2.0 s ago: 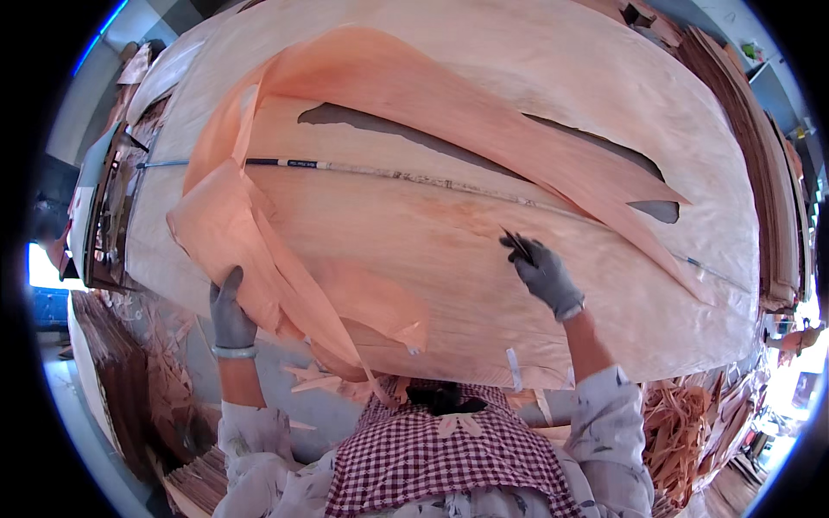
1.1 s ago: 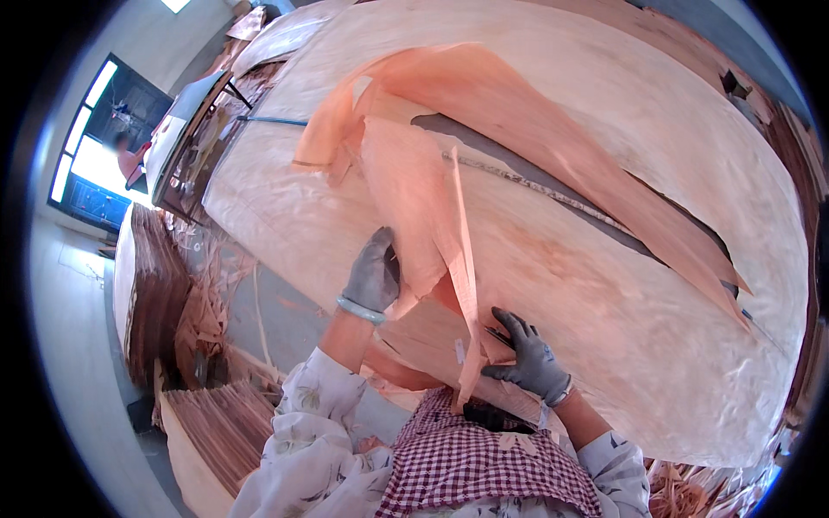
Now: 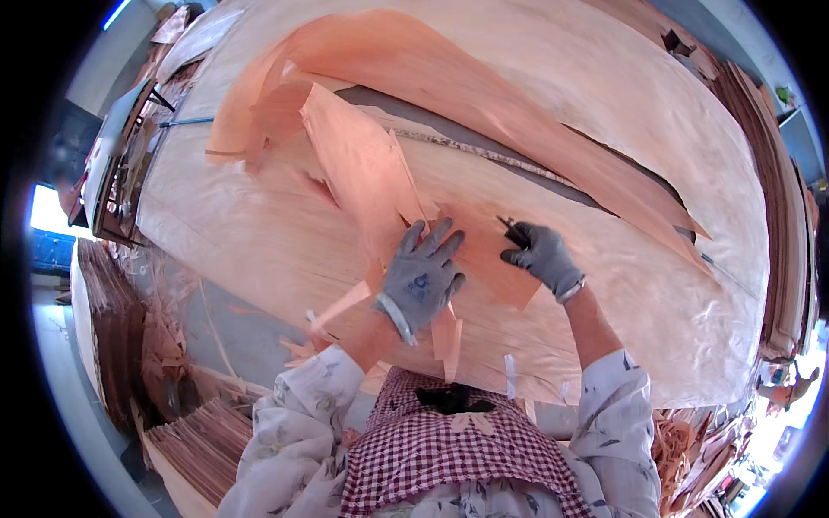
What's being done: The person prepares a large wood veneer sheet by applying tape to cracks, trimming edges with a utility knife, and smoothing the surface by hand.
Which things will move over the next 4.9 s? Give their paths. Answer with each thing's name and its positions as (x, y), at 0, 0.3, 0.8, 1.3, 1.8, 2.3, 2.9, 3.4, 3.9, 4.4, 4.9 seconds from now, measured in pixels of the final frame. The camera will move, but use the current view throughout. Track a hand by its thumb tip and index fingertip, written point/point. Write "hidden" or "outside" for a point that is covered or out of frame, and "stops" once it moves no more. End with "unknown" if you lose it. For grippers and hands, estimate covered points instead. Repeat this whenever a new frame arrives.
black utility knife: (510, 229) (522, 213) (481, 230) (539, 259) (488, 219) (541, 254) (547, 234) (530, 222) (527, 225) (430, 227) (436, 321)
torn orange veneer strip: (382, 201) (382, 186) (381, 187) (379, 196) (376, 194) (378, 204) (377, 197) (388, 208) (355, 206) (359, 211) (297, 310)
small veneer offcut: hidden hidden hidden hidden hidden hidden (511, 245) (515, 243) (457, 291) (398, 399) hidden
left hand: (451, 278)/(454, 261) (458, 240)/(461, 226) (451, 225)/(461, 212) (481, 235)/(461, 214) (483, 235)/(462, 213) (484, 235)/(462, 213) (483, 235)/(467, 197) (477, 235)/(469, 200) (456, 284)/(429, 252) (356, 372)/(344, 348) (234, 235)/(254, 216)
right hand: (505, 257)/(512, 240) (525, 233)/(531, 218) (494, 246)/(503, 244) (554, 272)/(557, 263) (509, 230)/(512, 225) (553, 269)/(560, 265) (550, 253)/(552, 244) (532, 241)/(526, 240) (529, 236)/(523, 244) (420, 250)/(424, 220) (441, 366)/(432, 314)

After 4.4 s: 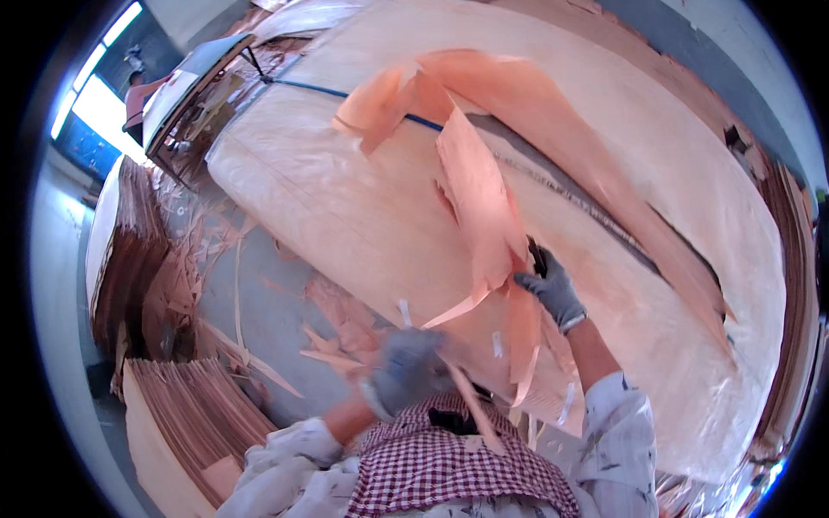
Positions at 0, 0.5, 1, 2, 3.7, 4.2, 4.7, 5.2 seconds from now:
black utility knife: (536, 255) (556, 325) (499, 389) (538, 318) (463, 254) (468, 267) (537, 313) (456, 378)
torn orange veneer strip: (492, 220) (467, 281) (381, 298) (438, 273) (441, 276) (444, 281) (453, 284) (425, 293)
left hand: (440, 366)/(437, 341) (364, 199)/(385, 190) (336, 304)/(346, 286) (403, 283)/(374, 257) (422, 261)/(389, 222) (422, 259)/(392, 224) (418, 256)/(388, 219) (415, 254)/(398, 205)
right hand: (525, 272)/(530, 248) (553, 363)/(549, 320) (505, 410)/(491, 382) (546, 328)/(539, 309) (476, 271)/(486, 268) (480, 282)/(487, 275) (537, 327)/(536, 306) (461, 390)/(455, 370)

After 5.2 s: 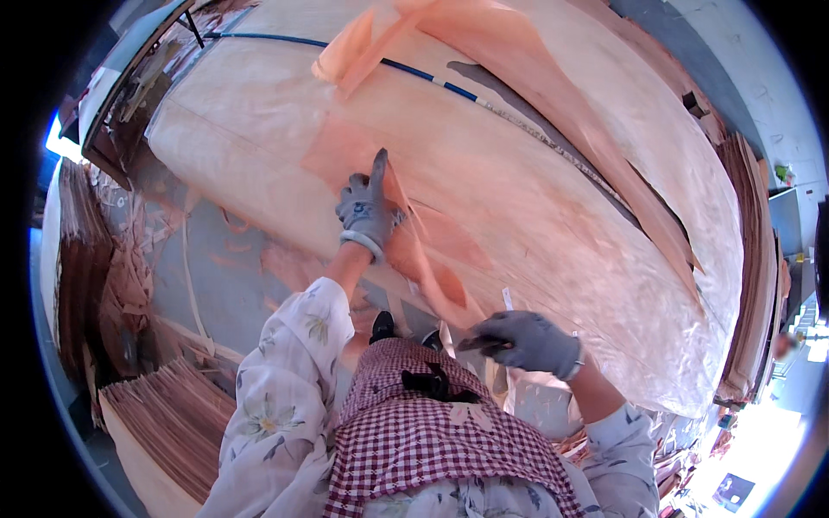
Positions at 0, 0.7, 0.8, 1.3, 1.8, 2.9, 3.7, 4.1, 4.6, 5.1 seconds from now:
black utility knife: (479, 342) (461, 227) (472, 226) (488, 240) (329, 108) (214, 89) (236, 21) (229, 18) (222, 15) (214, 12)
torn orange veneer strip: (421, 253) (427, 242) (423, 250) (247, 296) (247, 296) hidden hidden hidden hidden hidden
left hand: (402, 210)/(381, 157) (389, 205)/(389, 168) (372, 215)/(369, 191) (228, 349)/(233, 331) (184, 323)/(191, 313) (129, 163)/(133, 161) (156, 131)/(158, 133) (167, 70)/(168, 72) (211, 17)/(214, 20) outside
right hand: (488, 354)/(475, 334) (461, 237)/(461, 243) (465, 236)/(461, 244) (481, 254)/(488, 245) (323, 129)/(324, 117) (206, 93)/(215, 96) (229, 30)/(233, 27) (219, 77)/(229, 76) (210, 59)/(214, 64) (205, 13)/(212, 15)

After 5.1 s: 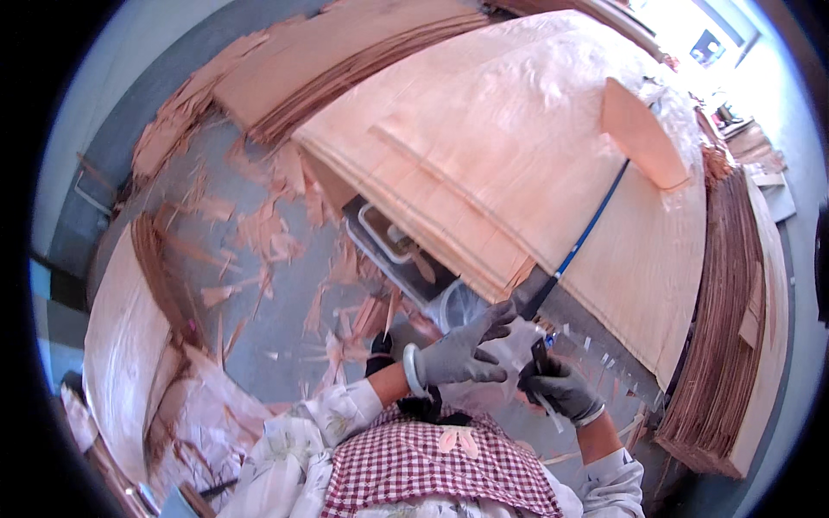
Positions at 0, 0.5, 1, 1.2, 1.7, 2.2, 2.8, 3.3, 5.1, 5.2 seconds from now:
black utility knife: (540, 356) (509, 395) (750, 297) hidden (740, 379) (491, 379) (448, 334) (413, 295) hidden (542, 447)
long white tape strip: (551, 412) (476, 351) (612, 324) (685, 343) (607, 369) (511, 316) (518, 293) (395, 300) hidden hidden
left hand: (501, 379)/(507, 308) (447, 300)/(446, 291) (524, 354)/(543, 338) (521, 338)/(526, 335) (478, 339)/(478, 339) (491, 311)/(496, 316) (423, 310)/(421, 309) (363, 282)/(363, 281) (429, 423)/(432, 418) (510, 465)/(515, 460)
right hand: (529, 387)/(520, 373) (500, 413)/(495, 410) (726, 333)/(721, 301) unknown

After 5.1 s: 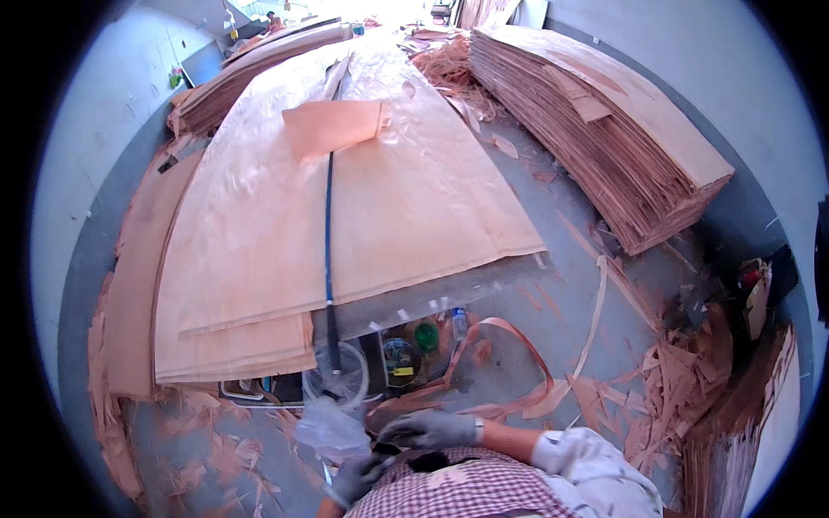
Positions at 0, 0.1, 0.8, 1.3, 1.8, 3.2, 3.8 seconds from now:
black utility knife: hidden (452, 420) (637, 298) (650, 236) hidden (404, 96) (409, 106)
long white tape strip: hidden hidden (571, 276) (626, 235) (569, 158) (430, 97) (436, 98)
left hand: (379, 475)/(380, 469) (449, 454)/(454, 445) (495, 243)/(493, 248) (594, 223)/(590, 225) (573, 154)/(567, 157) (434, 110)/(419, 109) (424, 108)/(410, 104)
right hand: (397, 446)/(379, 436) (462, 438)/(441, 422) (635, 309)/(631, 311) (650, 240)/(645, 238) (578, 159)/(567, 163) (413, 97)/(411, 101) (416, 104)/(412, 105)

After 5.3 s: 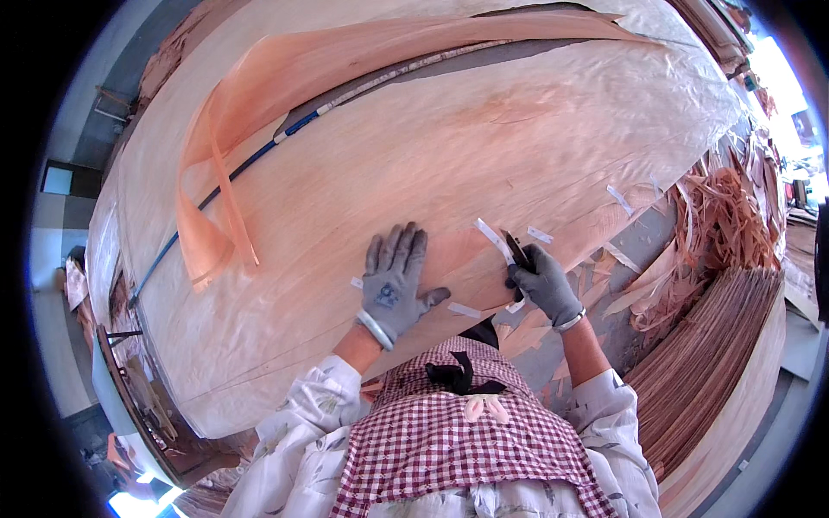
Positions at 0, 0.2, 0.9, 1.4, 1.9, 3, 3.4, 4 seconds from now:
black utility knife: (516, 250) (521, 244) (521, 262) (443, 238) (469, 262) (516, 112) (516, 135) (536, 108)
long white tape strip: (505, 253) (505, 252) (513, 265) (432, 256) (454, 274) (557, 189) (559, 202) (575, 191)
left hand: (446, 289)/(428, 235) (434, 293)/(421, 246) (488, 275)/(502, 243) (404, 279)/(399, 244) (422, 283)/(418, 246) (479, 176)/(477, 146) (499, 160)/(496, 129) (528, 145)/(526, 115)
right hand: (512, 269)/(514, 264) (516, 267)/(514, 259) (515, 285)/(519, 284) (446, 261)/(448, 257) (463, 292)/(466, 289) (517, 131)/(518, 133) (517, 148)/(521, 153) (536, 123)/(539, 125)

